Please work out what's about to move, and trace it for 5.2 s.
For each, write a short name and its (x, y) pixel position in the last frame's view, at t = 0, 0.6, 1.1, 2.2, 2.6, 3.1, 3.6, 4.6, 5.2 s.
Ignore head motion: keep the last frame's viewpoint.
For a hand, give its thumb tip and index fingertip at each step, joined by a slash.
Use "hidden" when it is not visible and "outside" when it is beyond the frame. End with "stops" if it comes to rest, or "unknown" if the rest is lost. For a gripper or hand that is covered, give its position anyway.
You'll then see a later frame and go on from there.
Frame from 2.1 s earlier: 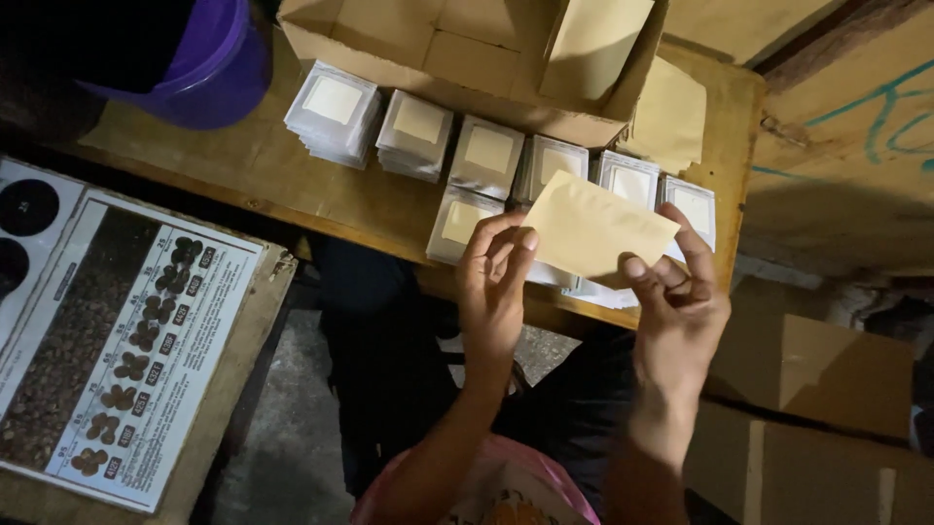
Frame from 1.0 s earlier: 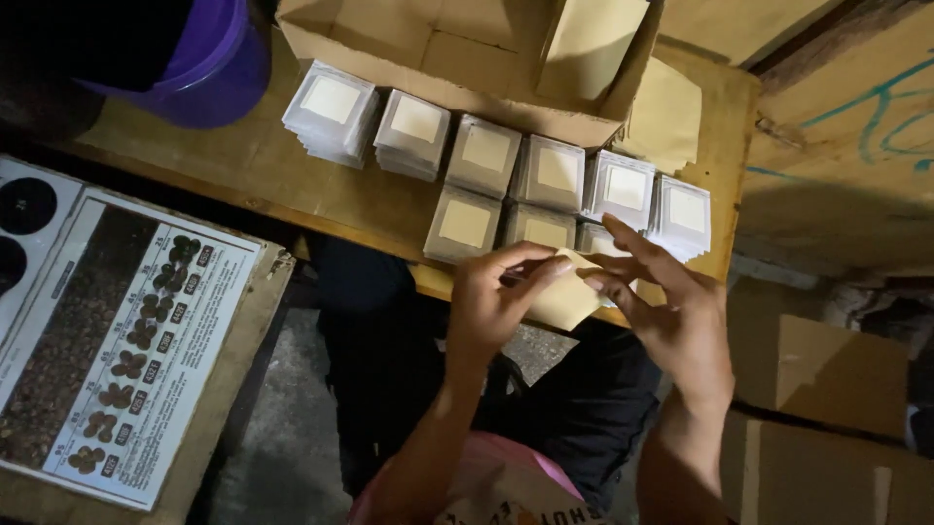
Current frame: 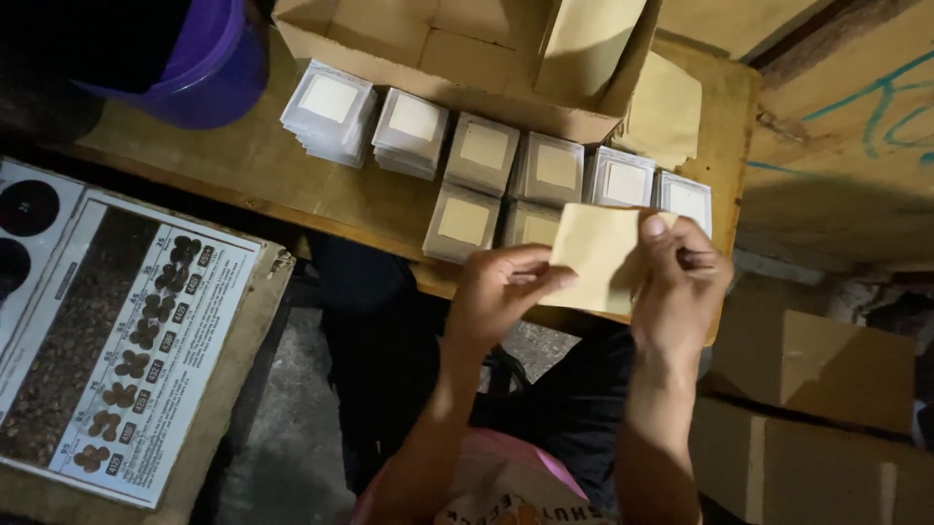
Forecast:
tan paper envelope: (601, 258) (578, 232) (585, 215) (608, 13) (587, 54) (587, 44) (583, 47) (588, 34) (587, 21)
left hand: (578, 276)/(578, 267) (568, 251)/(549, 236) (532, 272)/(528, 220) outside (522, 31)/(535, 46) (533, 6)/(539, 23) (528, 13)/(533, 24) (519, 44)/(533, 48) (527, 42)/(533, 52)
right hand: (652, 217)/(640, 234) (578, 265)/(596, 241) (604, 269)/(616, 214) (661, 6)/(671, 24) (622, 47)/(635, 47) (616, 54)/(630, 44) (609, 54)/(639, 36) (584, 86)/(584, 97) (604, 72)/(552, 66)

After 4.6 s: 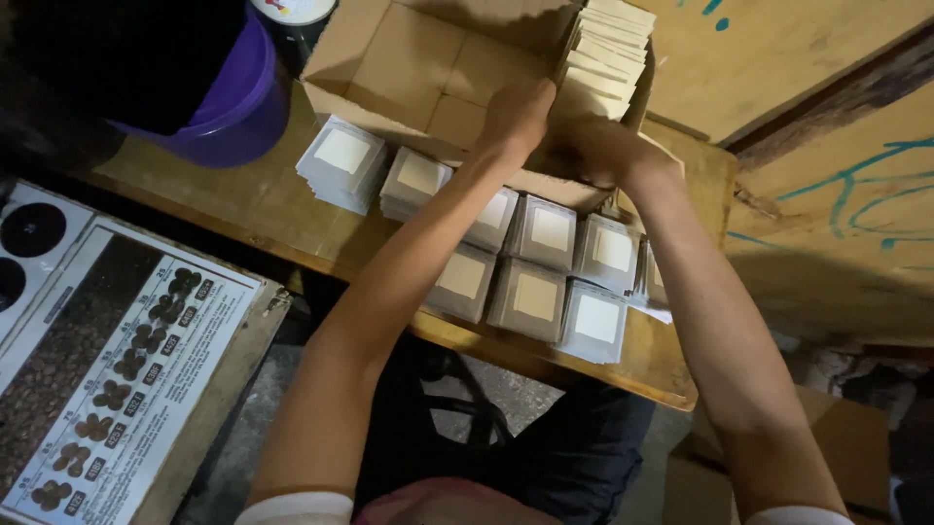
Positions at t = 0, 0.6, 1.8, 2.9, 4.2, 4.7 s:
tan paper envelope: (641, 198) (641, 198) (665, 186) (627, 308) (587, 307) (580, 298)
left hand: (522, 115)/(535, 120) (529, 114)/(534, 124) (559, 74)/(569, 36) (555, 316)/(546, 327) (513, 293)/(512, 308) (510, 284)/(506, 300)
right hand: (579, 158)/(578, 168) (598, 148)/(551, 138) (668, 196)/(692, 217) (677, 309)/(693, 296) (610, 331)/(637, 320) (607, 319)/(613, 341)

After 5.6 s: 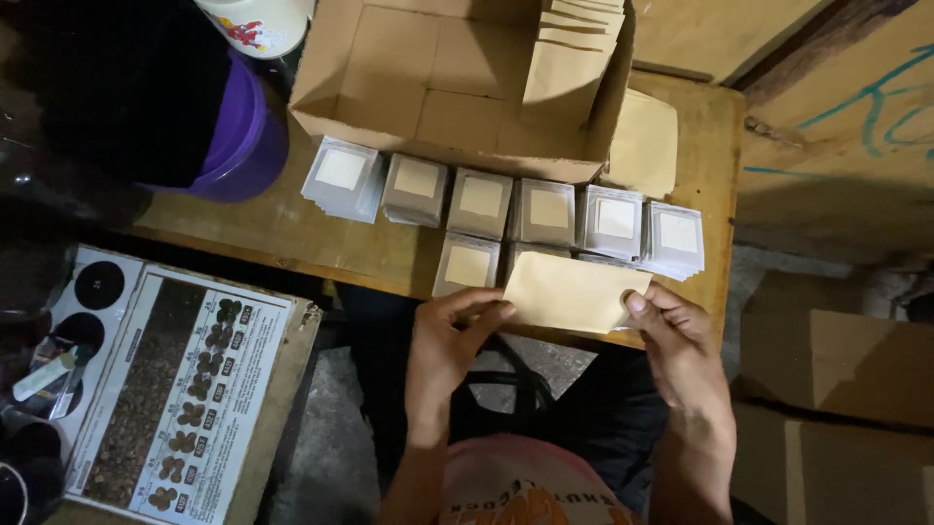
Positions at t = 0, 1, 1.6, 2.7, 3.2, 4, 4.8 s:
tan paper envelope: (574, 293) (569, 306) (527, 253) (478, 242) (514, 256) (543, 270) (546, 280)
left hand: (513, 303)/(508, 291) (505, 307)/(501, 288) (461, 219)/(520, 222) (505, 255)/(446, 206) (538, 274)/(497, 216) (506, 268)/(496, 257) (532, 298)/(507, 290)
right hand: (640, 301)/(623, 307) (624, 321)/(602, 305) (523, 335)/(547, 258) (634, 297)/(645, 280) (561, 305)/(577, 286) (585, 289)/(615, 279) (588, 300)/(592, 291)

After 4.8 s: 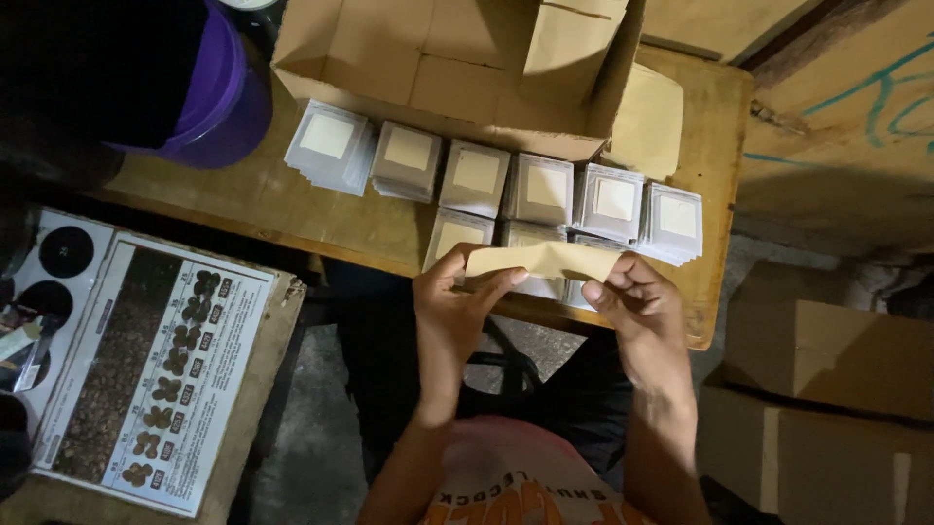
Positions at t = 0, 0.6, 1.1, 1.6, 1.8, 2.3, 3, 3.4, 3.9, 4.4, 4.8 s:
tan paper envelope: (541, 261) (554, 275) (541, 289) (514, 270) (513, 260) (493, 230) (482, 227) (485, 236) (497, 248) (510, 250) (515, 253)
left hand: (526, 279)/(501, 270) (502, 271)/(497, 275) (485, 260)/(497, 268) (508, 293)/(464, 207) (531, 275)/(470, 191) (538, 240)/(448, 192) (509, 240)/(450, 186) (521, 245)/(451, 193) (519, 262)/(473, 203) (547, 277)/(469, 200) (549, 288)/(478, 207)
right hand: (584, 283)/(589, 274) (600, 299)/(584, 274) (608, 307)/(591, 283) (536, 362)/(528, 281) (523, 355)/(526, 272) (535, 327)/(545, 264) (549, 308)/(546, 287) (538, 309)/(529, 290) (544, 313)/(562, 300) (533, 315)/(544, 285) (528, 317)/(539, 309)

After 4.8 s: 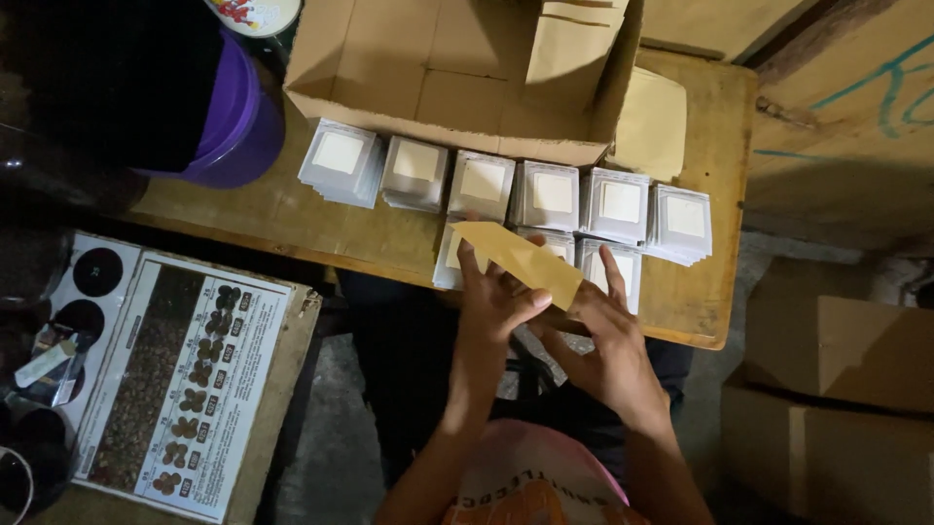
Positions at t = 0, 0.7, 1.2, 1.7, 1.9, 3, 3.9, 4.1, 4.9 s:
tan paper envelope: (520, 261) (506, 252) (501, 246) (489, 245) (495, 248) (528, 263) (574, 244) (589, 248) (558, 296)
white filter sachet: (610, 273) (610, 273) (611, 272) (623, 286) (644, 290) (593, 303) hidden hidden hidden
left hand: (554, 295)/(482, 217) (534, 273)/(469, 217) (520, 279)/(466, 233) (513, 265)/(445, 209) (514, 273)/(451, 220) (560, 292)/(483, 222) (522, 269)/(505, 232) (521, 276)/(524, 274) (539, 304)/(530, 293)
right hand: (534, 323)/(544, 315) (612, 300)/(614, 294) (603, 290)/(651, 279) (623, 299)/(638, 294) (639, 295)/(656, 287) (586, 300)/(599, 291) (607, 271)/(611, 255) (620, 271)/(629, 250) (570, 307)/(593, 284)

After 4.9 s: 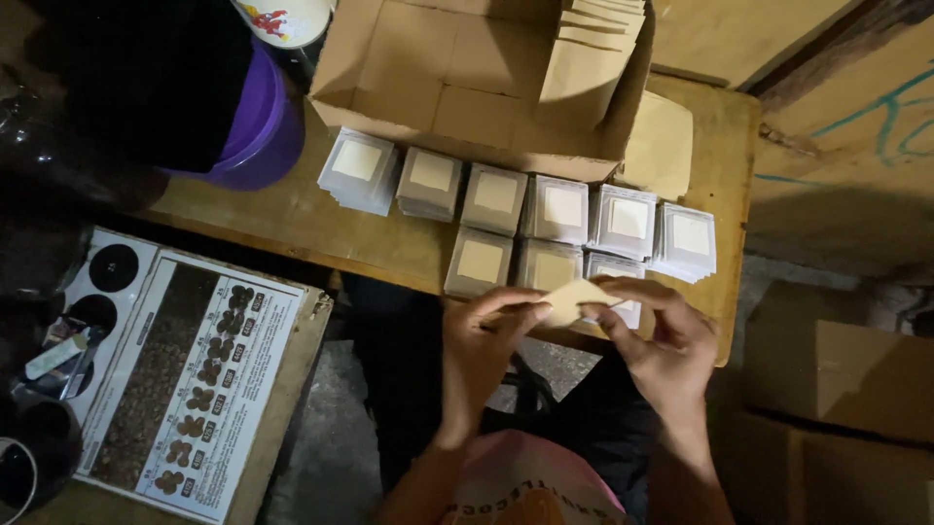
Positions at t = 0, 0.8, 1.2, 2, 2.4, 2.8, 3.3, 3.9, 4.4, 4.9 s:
tan paper envelope: (575, 302) (578, 223) (601, 65) (583, 78) stops
tan paper envelope: (657, 146) (657, 146) (657, 146) (657, 146) (657, 146) (657, 146) (672, 135) (691, 157) (622, 235) (574, 272)
left hand: (557, 309)/(548, 299) (548, 209)/(541, 204) (559, 47)/(560, 15) (545, 102)/(541, 99) (550, 99)/(553, 88) (544, 69)/(543, 19) (485, 188)/(485, 165) (474, 244)/(472, 219) (574, 288)/(549, 250) (532, 280)/(529, 284)
right hand: (586, 314)/(610, 292) (621, 227)/(634, 211) (641, 61)/(652, 62) (619, 93)/(634, 64) (619, 97)/(643, 49) (675, 130)/(730, 76) (671, 162)/(708, 159) (700, 181)/(714, 171) (603, 272)/(610, 253) (631, 273)/(664, 256)

